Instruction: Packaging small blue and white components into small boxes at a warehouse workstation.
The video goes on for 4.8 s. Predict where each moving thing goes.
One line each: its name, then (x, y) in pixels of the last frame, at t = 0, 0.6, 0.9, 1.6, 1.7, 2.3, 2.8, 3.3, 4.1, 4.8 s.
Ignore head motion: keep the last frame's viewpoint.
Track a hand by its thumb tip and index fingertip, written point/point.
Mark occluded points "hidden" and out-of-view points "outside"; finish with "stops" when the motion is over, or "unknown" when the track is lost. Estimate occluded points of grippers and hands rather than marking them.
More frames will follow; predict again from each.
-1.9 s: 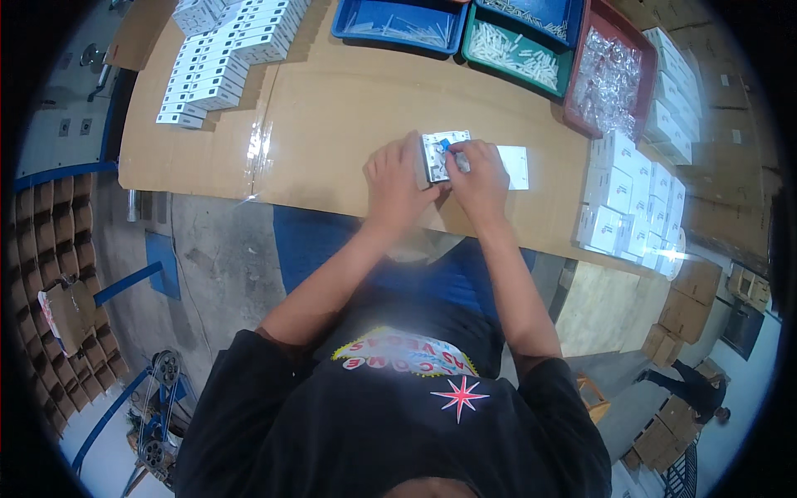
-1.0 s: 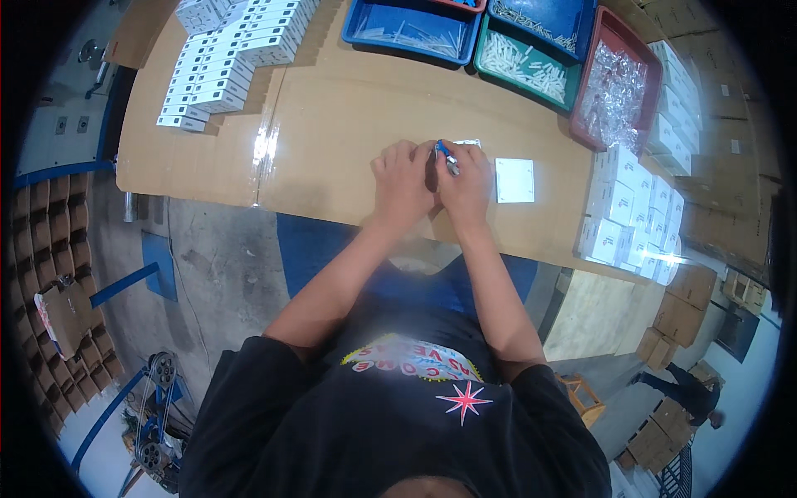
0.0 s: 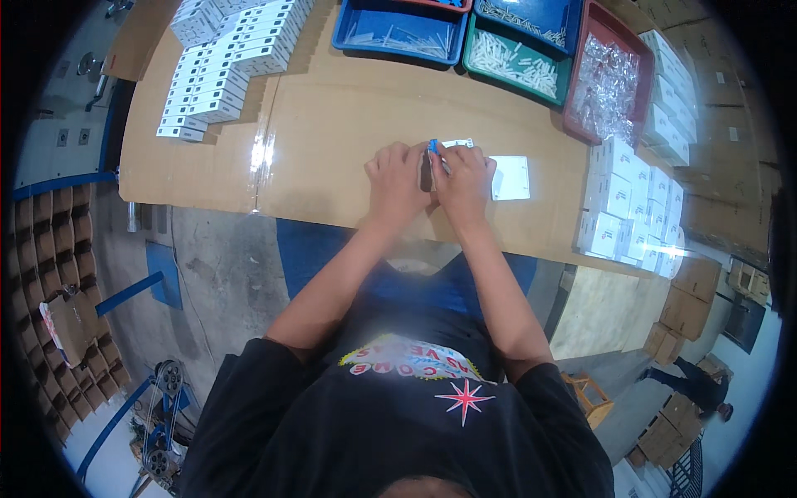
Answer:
small blue connector: (433, 147) (436, 151) (435, 150) (433, 151) (431, 152) (434, 151) (432, 150) (434, 151) (426, 149) (417, 143)
white plastic box base: (451, 162) (451, 163) (451, 163) (449, 165) (450, 165) (454, 163) (451, 165) (449, 160) (447, 168) (435, 165)
white box lid with logo: (509, 178) (509, 178) (509, 178) (509, 178) (509, 178) (505, 176) (494, 168) (453, 182) (505, 158) (514, 160)
left hand: (434, 188)/(425, 145) (433, 188)/(427, 146) (434, 189)/(426, 146) (442, 192)/(428, 146) (441, 192)/(428, 146) (446, 192)/(426, 144) (442, 192)/(428, 142) (435, 194)/(428, 144) (442, 197)/(422, 139) (393, 131)/(448, 135)
right hand: (435, 157)/(439, 147) (436, 160)/(440, 150) (436, 158)/(440, 149) (441, 161)/(437, 150) (440, 162)/(436, 151) (504, 181)/(530, 170) (489, 175)/(494, 167) (447, 209)/(463, 179) (517, 165)/(512, 138) (533, 153)/(523, 126)

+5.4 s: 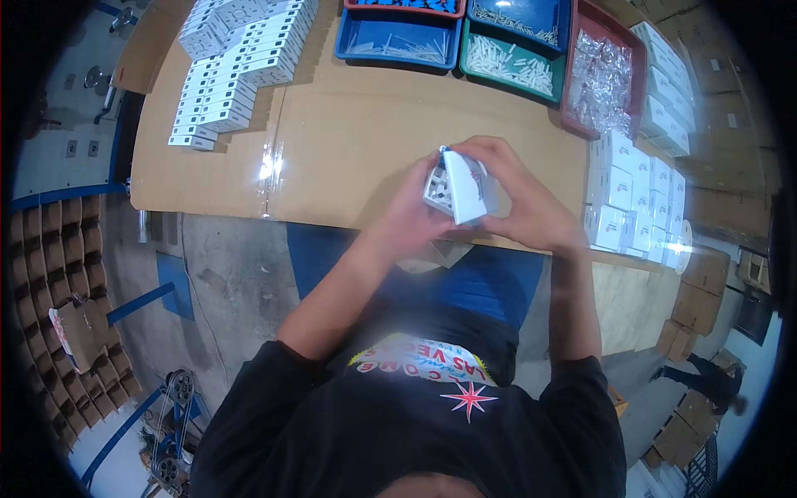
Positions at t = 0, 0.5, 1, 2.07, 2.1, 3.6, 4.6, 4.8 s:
small blue connector: (442, 151) (449, 158) (445, 167) hidden hidden hidden hidden hidden
white plastic box base: (441, 187) (446, 201) (442, 197) (454, 196) (453, 196) (454, 193) (449, 200) (451, 202)
white box lid with logo: (466, 187) (461, 200) (464, 203) (457, 193) (456, 194) (456, 191) (449, 198) (451, 201)
left hand: (433, 153)/(469, 156) (444, 159)/(476, 165) (432, 162)/(468, 158) (422, 159)/(471, 160) (422, 159)/(470, 160) (422, 155)/(470, 163) (446, 193)/(465, 167) (444, 195)/(464, 182)
right hand: (479, 223)/(458, 143) (480, 233)/(454, 164) (470, 238)/(471, 172) (466, 229)/(473, 165) (465, 229)/(473, 165) (463, 222)/(473, 166) (465, 197)/(460, 192) (466, 200)/(456, 198)

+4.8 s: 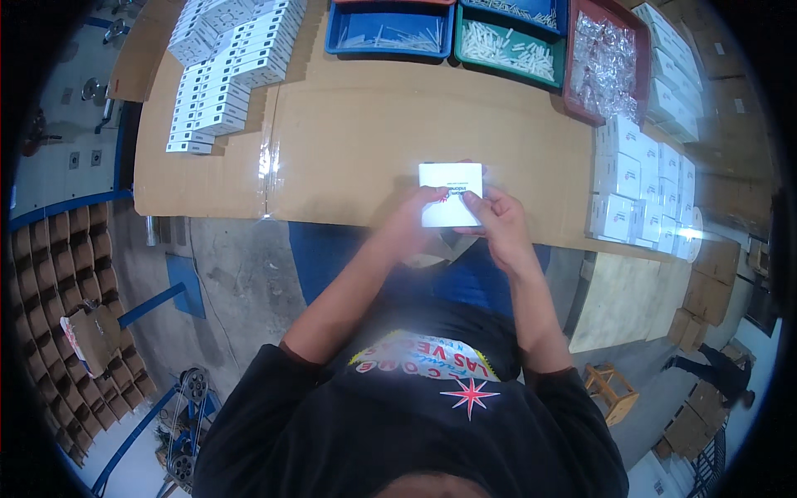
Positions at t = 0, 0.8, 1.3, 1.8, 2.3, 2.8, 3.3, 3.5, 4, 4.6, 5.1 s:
white plastic box base: (451, 195) (447, 196) (439, 185) (434, 184) (438, 186) (434, 187) (440, 186) (434, 187) (441, 198) (447, 203) (445, 206)
white box lid with logo: (451, 194) (447, 208) (443, 195) (444, 193) (441, 193) (437, 194) (444, 192) (437, 193) (442, 205) (449, 215) (445, 213)
left hand: (443, 188)/(465, 174) (445, 199)/(449, 186) (423, 174)/(445, 153) (392, 168)/(441, 155) unknown
right hand: (465, 193)/(456, 191) (462, 211)/(459, 192) (434, 227)/(470, 172) (430, 228)/(466, 174) (428, 229)/(463, 174) (423, 231)/(456, 175) (439, 224)/(461, 174) (466, 201)/(457, 192) (461, 206)/(455, 197) (463, 209)/(458, 199) (458, 208)/(454, 204)

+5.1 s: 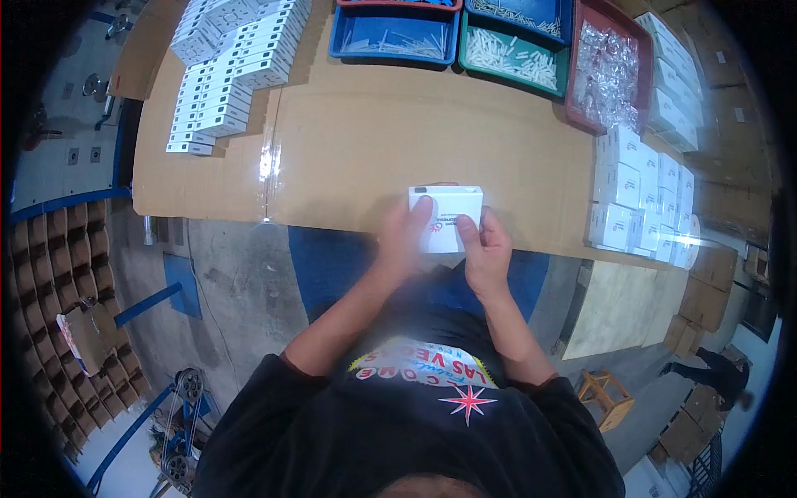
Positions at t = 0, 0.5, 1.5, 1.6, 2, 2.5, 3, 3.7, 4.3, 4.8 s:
white plastic box base: (446, 214) (450, 191) (308, 80) (295, 80) (276, 85) (271, 111) (276, 94) (269, 81) hidden hidden
white box lid with logo: (446, 222) (450, 195) (307, 88) (295, 88) (277, 92) (267, 117) (275, 92) (269, 78) hidden hidden
left hand: (424, 196)/(446, 191) (445, 201)/(445, 186) (309, 223)/(314, 217) (303, 224)/(310, 220) (306, 223)/(313, 222) (291, 151)/(271, 138) (264, 135)/(254, 125) (313, 171)/(299, 155) (301, 174)/(294, 160) (313, 169)/(308, 156)
right hand: (459, 216)/(455, 213) (466, 191)/(457, 188) (310, 104)/(315, 82) (299, 104)/(304, 83) (289, 101)/(293, 84) (281, 136)/(287, 117) (286, 103)/(290, 89) (278, 90)/(293, 77) (413, 100)/(426, 106) (611, 199)/(629, 195)

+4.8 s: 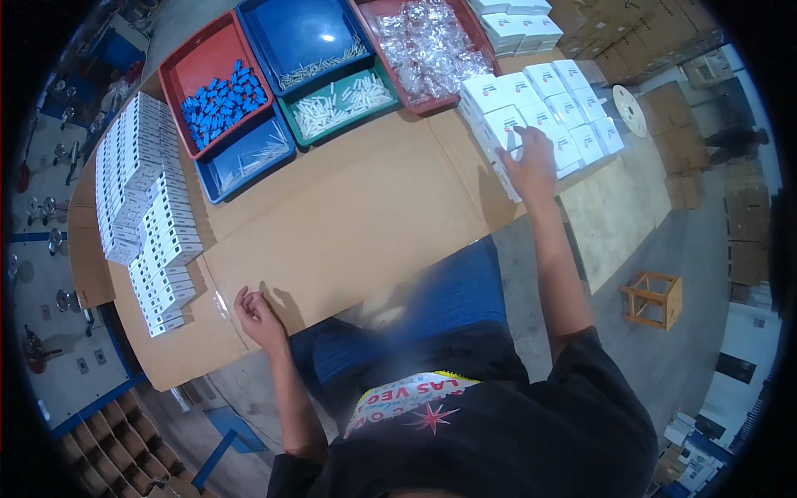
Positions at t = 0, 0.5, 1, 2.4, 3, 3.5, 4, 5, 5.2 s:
white plastic box base: hidden hidden (488, 148) (401, 261) (400, 266) (397, 270) (401, 267) (393, 247) (387, 243)
white box lid with logo: (523, 166) (521, 163) (490, 137) (403, 258) (401, 262) (399, 268) (402, 265) (392, 246) (388, 242)
left hand: (256, 295)/(247, 287) (324, 261)/(314, 248) (392, 222)/(392, 203) (392, 228)/(411, 229) (403, 254)/(413, 235) (393, 242)/(407, 236) (393, 237)/(413, 235) (367, 216)/(406, 212) (358, 217)/(394, 211)
right hand: (504, 148)/(517, 131) (495, 152)/(512, 130) (479, 168)/(500, 145) (391, 271)/(387, 248) (388, 272)/(389, 254) (386, 277)/(386, 257) (389, 271)/(387, 251) (396, 238)/(396, 198) (397, 275)/(388, 213)

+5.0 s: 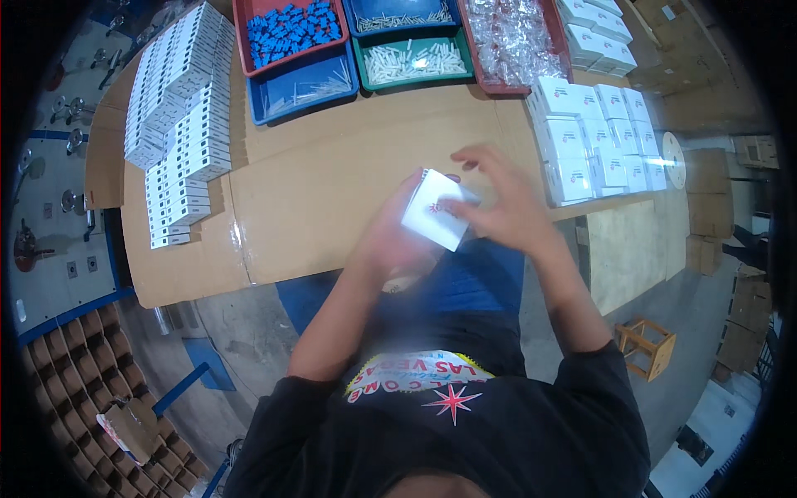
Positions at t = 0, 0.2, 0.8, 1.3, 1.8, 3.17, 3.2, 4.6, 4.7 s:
white plastic box base: (436, 213) (429, 208) (407, 195) (400, 191) (400, 195) (407, 181) stops
white box lid with logo: (440, 209) (434, 205) (473, 153) (468, 159) stops
small clear plastic bag: hidden hidden hidden hidden (488, 52) (412, 188) (410, 190) (383, 194) (384, 193)
left hand: (419, 174)/(457, 182) (408, 173)/(444, 178) (378, 168)/(418, 165) (376, 173)/(405, 164) (384, 181)/(399, 173) (396, 181)/(404, 176) (393, 184)/(401, 178) (380, 192)/(387, 194) (378, 190)/(386, 192)
right hand: (450, 202)/(459, 163) (436, 240)/(446, 176) (469, 173)/(482, 144) (483, 140)/(489, 128) (478, 53)/(490, 59) (428, 187)/(418, 185) (425, 189)/(416, 188) (404, 68)/(400, 65) (404, 66)/(401, 62)

